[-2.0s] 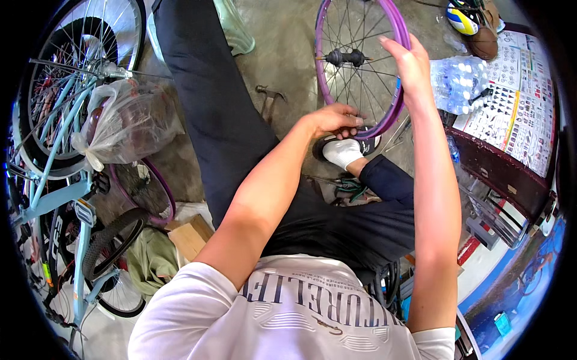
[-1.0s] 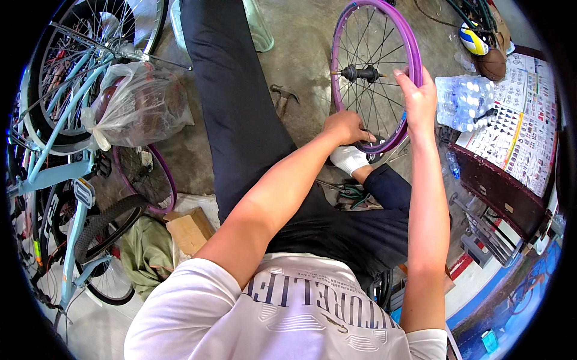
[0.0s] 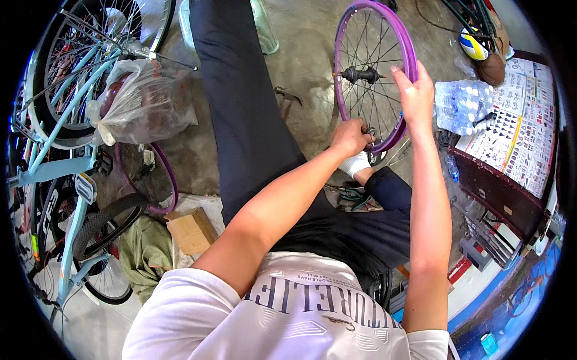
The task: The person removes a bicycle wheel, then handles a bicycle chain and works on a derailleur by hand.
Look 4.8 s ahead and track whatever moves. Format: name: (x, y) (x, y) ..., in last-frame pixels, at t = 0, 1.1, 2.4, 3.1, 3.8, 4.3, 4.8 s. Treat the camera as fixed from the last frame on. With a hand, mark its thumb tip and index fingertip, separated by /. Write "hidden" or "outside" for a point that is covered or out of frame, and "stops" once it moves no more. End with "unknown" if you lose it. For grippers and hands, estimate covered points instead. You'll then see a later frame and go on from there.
left hand: (373, 138)/(361, 134) (360, 140)/(360, 137) (375, 139)/(373, 136) (381, 141)/(362, 140) (369, 138)/(360, 135) (377, 145)/(366, 139) (368, 126)/(362, 129)
right hand: (394, 68)/(400, 71) (396, 69)/(400, 74) (397, 75)/(402, 75) (397, 80)/(403, 79) (394, 86)/(400, 85) (398, 87)/(403, 86) (400, 90)/(405, 91)

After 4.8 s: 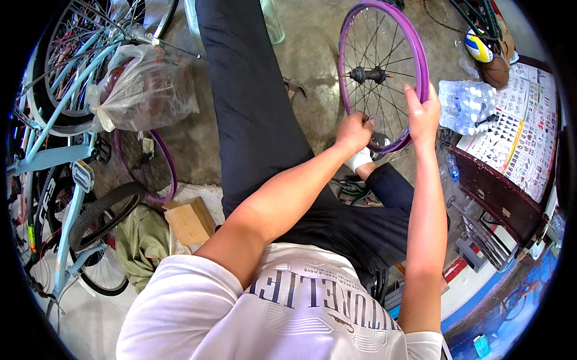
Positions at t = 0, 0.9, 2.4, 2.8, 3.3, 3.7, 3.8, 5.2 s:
small round metal spoke wrench: (370, 121) (382, 136) (382, 117) (383, 110) (385, 110) (384, 117) (384, 118) (386, 128)
left hand: (372, 120)/(365, 123) (378, 137)/(380, 136) (387, 120)/(390, 115) (378, 103)/(390, 103) (390, 107)/(389, 111) (392, 117)/(380, 110) (390, 118)/(378, 112) (392, 123)/(382, 129)
right hand: (407, 86)/(411, 87) (407, 87)/(411, 93) (401, 55)/(403, 61) (408, 44)/(407, 50) (416, 49)/(416, 58) (415, 55)/(417, 63) (415, 56)/(417, 63) (415, 68)/(417, 75)

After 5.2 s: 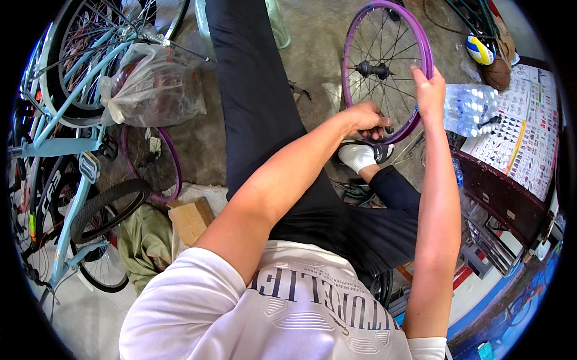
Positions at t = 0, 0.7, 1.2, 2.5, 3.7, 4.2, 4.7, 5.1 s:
small round metal spoke wrench: (389, 128) (390, 130) (393, 123) (396, 126) (391, 134) (393, 134) (391, 130) (386, 112)
left hand: (393, 122)/(384, 129) (395, 128)/(379, 131) (394, 122)/(393, 117) (397, 121)/(396, 122) (395, 130)/(387, 132) (394, 133)/(376, 131) (392, 128)/(381, 129) (389, 111)/(380, 113)
right hand: (413, 66)/(416, 74) (418, 72)/(421, 81) (422, 77)/(423, 86) (421, 77)/(423, 86) (416, 75)/(420, 85) (417, 78)/(420, 88) (415, 75)/(418, 85) (417, 56)/(417, 65)

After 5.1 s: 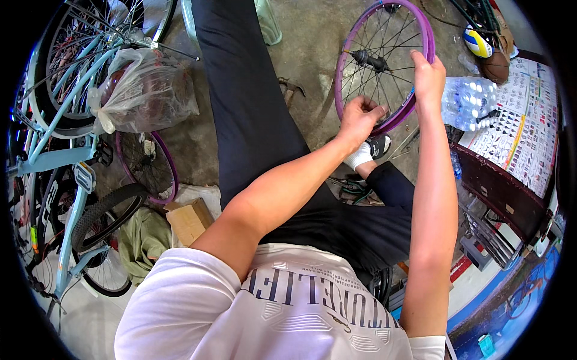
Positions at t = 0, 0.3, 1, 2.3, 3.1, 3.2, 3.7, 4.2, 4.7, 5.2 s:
purple-rimmed bicycle wheel: (382, 65) (385, 65) (383, 64) (397, 68) (402, 82) (402, 85) (385, 87) (373, 87) (372, 84) (379, 85)
small round metal spoke wrench: (383, 110) (362, 110) (326, 111) stops
left hand: (386, 109)/(377, 110) (350, 87)/(341, 87) (366, 88)/(356, 97) (343, 72)/(337, 75) (364, 65)/(358, 61) (366, 68)/(360, 68) (353, 70)/(348, 71) (352, 71)/(348, 72) (355, 69)/(354, 77) (362, 62)/(357, 73)
right hand: (415, 52)/(415, 61) (419, 52)/(419, 62) (413, 49)/(414, 59) (439, 53)/(438, 58) (423, 86)/(423, 92) (426, 94)/(422, 99) (427, 98)/(414, 103) (377, 112)/(396, 97) (387, 92)/(397, 103) (409, 84)/(395, 101)

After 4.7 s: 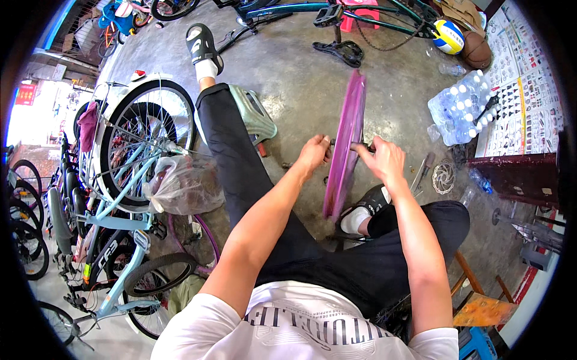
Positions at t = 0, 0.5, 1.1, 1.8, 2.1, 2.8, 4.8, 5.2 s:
right hand: (354, 148)/(375, 152) (379, 130)/(375, 151) (379, 129)/(375, 151) (380, 131)/(375, 151) (380, 131)/(375, 151) (380, 131)/(376, 152) (377, 133)/(374, 148) (375, 133)/(375, 148)

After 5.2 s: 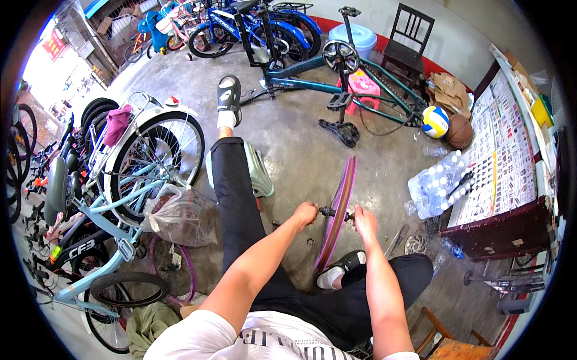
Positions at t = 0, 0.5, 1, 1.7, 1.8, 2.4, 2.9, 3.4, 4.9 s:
left hand: (318, 205)/(317, 213) (318, 205)/(317, 214) (318, 205)/(318, 214) (319, 208)/(317, 218) (318, 209)/(315, 219) (320, 209)/(317, 217) (326, 206)/(320, 209) (318, 173)/(308, 160) (339, 215)/(330, 199)
right hand: (357, 206)/(355, 219) (357, 205)/(354, 218) (357, 206)/(355, 218) (351, 216)/(353, 222) (348, 216)/(350, 223) (349, 213)/(351, 216) (342, 203)/(357, 175) (342, 206)/(358, 176) (360, 185)/(363, 174)

